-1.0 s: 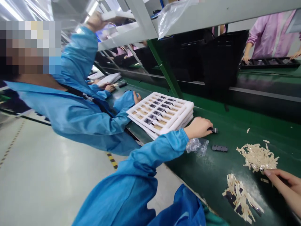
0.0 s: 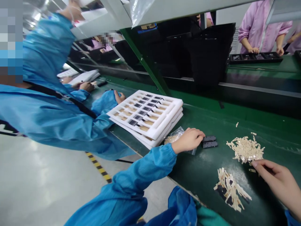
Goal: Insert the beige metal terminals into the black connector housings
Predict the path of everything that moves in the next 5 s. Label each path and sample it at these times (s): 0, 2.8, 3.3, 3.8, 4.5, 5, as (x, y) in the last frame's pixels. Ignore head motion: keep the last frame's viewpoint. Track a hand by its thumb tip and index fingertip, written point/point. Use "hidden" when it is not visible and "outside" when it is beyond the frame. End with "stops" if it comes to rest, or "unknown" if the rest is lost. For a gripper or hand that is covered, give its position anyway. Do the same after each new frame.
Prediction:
black connector housing: hidden (132, 123) (136, 117) (164, 130) (214, 151) (207, 144)
left hand: (203, 137)/(207, 140) (135, 126)/(134, 123) (139, 121)/(138, 118) (157, 129)/(177, 127) (208, 156)/(209, 144) (202, 139)/(201, 137)

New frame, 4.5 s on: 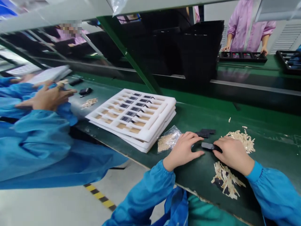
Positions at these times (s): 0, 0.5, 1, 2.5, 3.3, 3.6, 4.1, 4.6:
black connector housing: (210, 146) (202, 140) (203, 140) (206, 137) stops
black connector housing: hidden hidden (126, 119) (204, 156) (205, 142) stops
left hand: (204, 152)/(204, 140) (196, 136)/(195, 134) (127, 118)/(129, 119) (204, 163)/(212, 149) (206, 146)/(199, 139) (165, 119)/(163, 119) (133, 117)/(132, 112) (134, 112)/(130, 108)
right hand: (216, 149)/(216, 149) (209, 145)/(210, 142) (207, 143)/(208, 136) (211, 165)/(210, 161) (210, 144)/(210, 133) (211, 144)/(212, 133) (214, 144)/(214, 138) (216, 145)/(216, 142)

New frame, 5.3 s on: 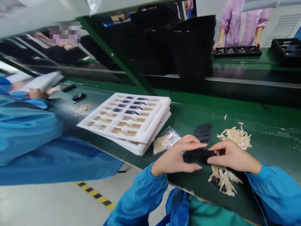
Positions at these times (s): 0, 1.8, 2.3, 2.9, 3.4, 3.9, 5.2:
black connector housing: (198, 156) (202, 139) (202, 139) (202, 139) (202, 139) (202, 139) hidden
black connector housing: hidden (131, 111) (133, 112) (175, 129) (203, 147) (204, 149) (202, 138)
left hand: (202, 168)/(209, 148) (129, 113)/(127, 110) (132, 112)/(130, 109) (167, 128)/(162, 131) (198, 152)/(194, 138) (208, 154)/(208, 155) (145, 106)/(143, 107)

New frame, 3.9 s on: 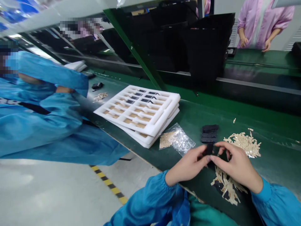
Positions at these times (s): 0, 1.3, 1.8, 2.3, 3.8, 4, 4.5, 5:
black connector housing: (210, 151) (208, 138) stops
black connector housing: hidden hidden (148, 101) (149, 91) hidden hidden hidden hidden
left hand: (215, 157)/(214, 158) (156, 100)/(155, 101) (147, 102)/(145, 98) (156, 99)/(154, 96) (216, 183)/(219, 161) (224, 194)/(231, 170) (228, 177)/(237, 173) (234, 183)/(241, 173)

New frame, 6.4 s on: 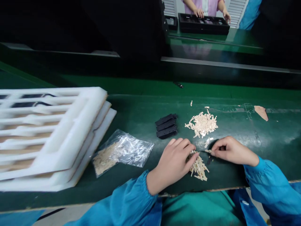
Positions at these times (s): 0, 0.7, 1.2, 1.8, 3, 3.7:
beige metal terminal: (208, 151) (209, 140) (208, 137) (202, 133) stops
left hand: (198, 153)/(194, 153) (201, 155)/(205, 144) (203, 157)/(201, 156) (200, 130)/(198, 131) (201, 136)/(201, 140) (199, 137)/(202, 137)
right hand: (212, 153)/(211, 158) (211, 140)/(212, 144) (212, 139)/(209, 141) (204, 135)/(202, 139) (207, 138)/(207, 142) (209, 133)/(205, 136)

